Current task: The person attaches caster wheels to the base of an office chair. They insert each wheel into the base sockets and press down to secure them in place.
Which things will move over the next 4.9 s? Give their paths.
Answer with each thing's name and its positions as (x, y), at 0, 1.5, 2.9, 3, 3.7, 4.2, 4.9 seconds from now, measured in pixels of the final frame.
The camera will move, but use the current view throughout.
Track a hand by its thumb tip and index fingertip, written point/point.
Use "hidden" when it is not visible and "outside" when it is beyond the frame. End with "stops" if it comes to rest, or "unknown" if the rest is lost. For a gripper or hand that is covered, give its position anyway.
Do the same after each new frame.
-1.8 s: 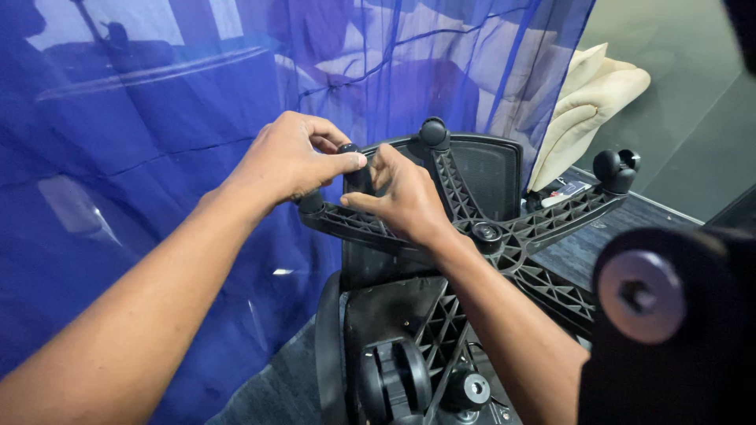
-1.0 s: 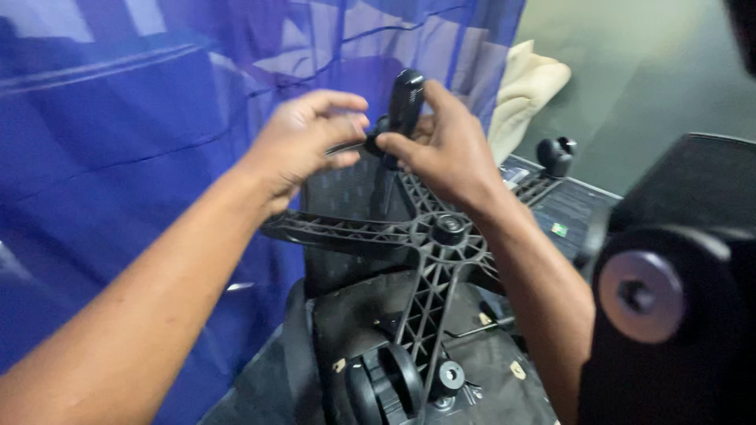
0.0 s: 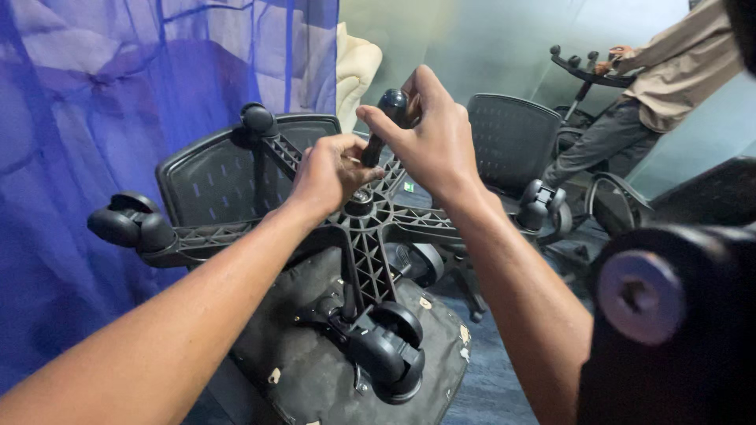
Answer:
black-handled screwdriver: (379, 136) (426, 108) (446, 128) (447, 129) (449, 124) (439, 121) (447, 127)
left hand: (368, 179)/(364, 167) (412, 136)/(401, 124) (438, 151)/(425, 135) (431, 151)/(413, 137) (431, 152)/(409, 139) (415, 154)/(392, 137) (420, 152)/(417, 141)
right hand: (363, 108)/(411, 102) (446, 75)/(434, 69) (472, 97)/(465, 104) (473, 99)/(469, 106) (471, 105)/(466, 98) (468, 98)/(467, 91) (481, 101)/(464, 89)

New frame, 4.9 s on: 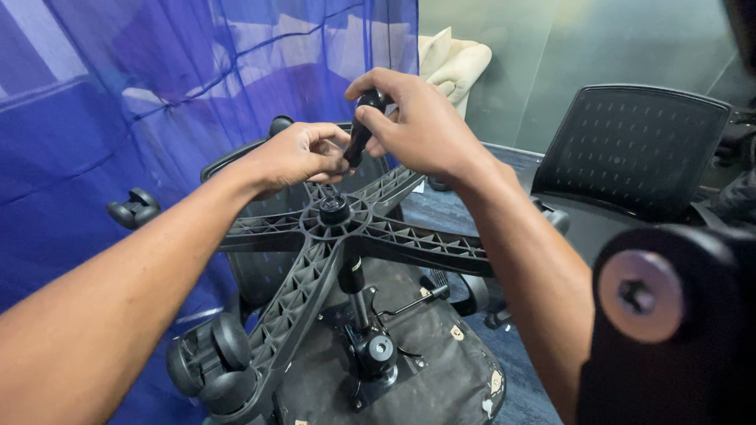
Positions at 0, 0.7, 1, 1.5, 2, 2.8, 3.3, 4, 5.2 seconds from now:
black-handled screwdriver: (359, 141) (353, 136) (349, 132) (351, 126) (352, 137) (374, 141) (363, 133) (348, 133) (338, 131)
left hand: (350, 167)/(354, 155) (356, 168)/(353, 159) (353, 160)/(336, 143) (350, 158)/(322, 155) (359, 166)/(331, 151) (369, 167)/(364, 143) (363, 158)/(360, 152) (353, 152)/(346, 121) (345, 150)/(343, 117)
right hand: (352, 113)/(350, 101) (343, 113)/(358, 90) (341, 120)/(337, 92) (340, 112)/(351, 83) (343, 114)/(357, 93) (378, 133)/(370, 105) (374, 127)/(365, 101) (331, 109)/(357, 94) (324, 105)/(337, 92)

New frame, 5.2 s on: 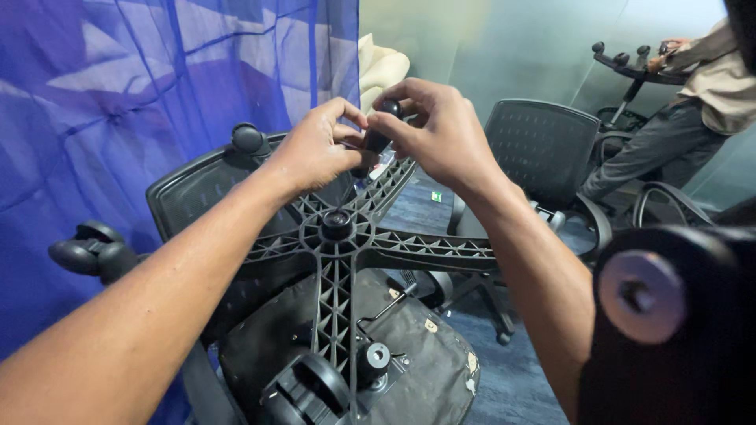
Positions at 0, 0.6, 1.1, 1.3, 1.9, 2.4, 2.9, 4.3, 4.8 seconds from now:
black-handled screwdriver: (374, 142) (385, 122) (393, 127) (403, 129) (391, 136) (359, 137) (361, 127) (388, 126) (411, 134)
left hand: (377, 161)/(370, 127) (377, 158)/(360, 141) (371, 165)/(357, 154) (383, 159)/(385, 139) (380, 169)/(368, 148) (366, 167)/(354, 155) (368, 156)/(347, 154) (375, 154)/(368, 129) (398, 171)/(380, 148)
right hand: (372, 117)/(378, 103) (391, 103)/(404, 84) (404, 113)/(408, 90) (420, 107)/(398, 86) (398, 109)/(401, 87) (356, 121)/(373, 88) (349, 108)/(377, 90) (394, 99)/(390, 98) (438, 113)/(418, 104)

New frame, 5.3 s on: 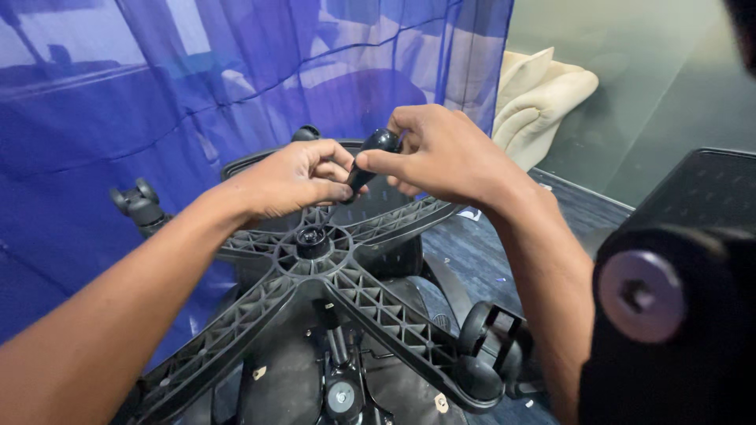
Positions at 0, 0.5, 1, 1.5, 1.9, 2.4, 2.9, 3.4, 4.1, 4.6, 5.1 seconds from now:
black-handled screwdriver: (364, 169) (367, 179) (369, 181) (364, 186) (377, 187) (388, 194) (355, 198) (333, 189) (295, 193) (296, 198) (300, 175)
left hand: (349, 194)/(357, 176) (349, 198)/(359, 175) (357, 213)/(360, 179) (359, 216)/(347, 185) (364, 206)/(358, 179) (375, 215)/(370, 187) (361, 215)/(346, 189) (340, 208)/(326, 189) (318, 207)/(306, 189) (309, 216)/(300, 180) (312, 197)/(312, 170)
right hand: (371, 161)/(401, 157) (377, 170)/(384, 158) (375, 169)/(372, 158) (372, 172)/(381, 156) (393, 189)/(374, 162) (406, 185)/(391, 170) (365, 184)/(368, 174) (333, 185)/(329, 160) (260, 187)/(269, 147) (263, 169)/(290, 165) (275, 141)/(296, 140)

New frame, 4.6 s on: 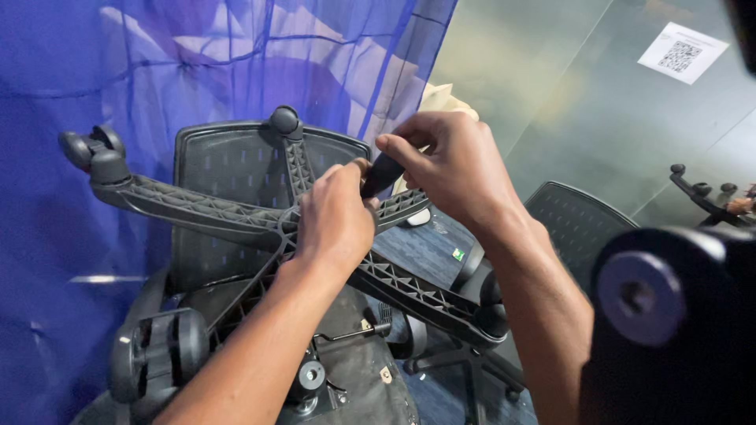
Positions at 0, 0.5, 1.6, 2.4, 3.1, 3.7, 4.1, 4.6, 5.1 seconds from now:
black-handled screwdriver: (379, 176) (385, 154) (393, 157) (390, 144) (397, 144) (391, 150) (382, 155) (381, 148) (380, 138)
left hand: (376, 196)/(368, 159) (378, 178)/(378, 152) (372, 185)/(366, 172) (374, 181)/(377, 172) (378, 168)/(380, 169) (375, 174)/(375, 157) (368, 189)/(351, 169) (360, 170)/(365, 169) (354, 161)/(361, 150)
right hand: (381, 141)/(391, 142) (398, 117)/(405, 119) (412, 118)/(424, 121) (407, 123)/(402, 109) (396, 117)/(403, 111) (399, 115)/(418, 139) (394, 131)/(410, 150) (390, 121)/(402, 131) (388, 114)/(404, 127)

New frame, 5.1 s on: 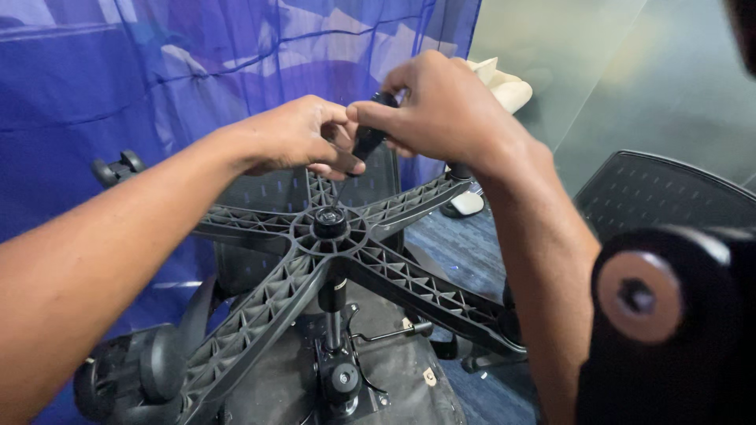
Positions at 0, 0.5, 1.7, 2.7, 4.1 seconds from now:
black-handled screwdriver: (367, 137) (372, 146) (365, 151) (378, 155) (295, 143)
left hand: (347, 164)/(355, 152) (352, 164)/(356, 148) (361, 189)/(345, 167) (363, 187)/(367, 170) (285, 114)/(301, 89)
right hand: (364, 111)/(390, 122) (372, 134)/(378, 116) (355, 133)/(382, 114) (370, 153)/(388, 144) (279, 150)/(293, 126)

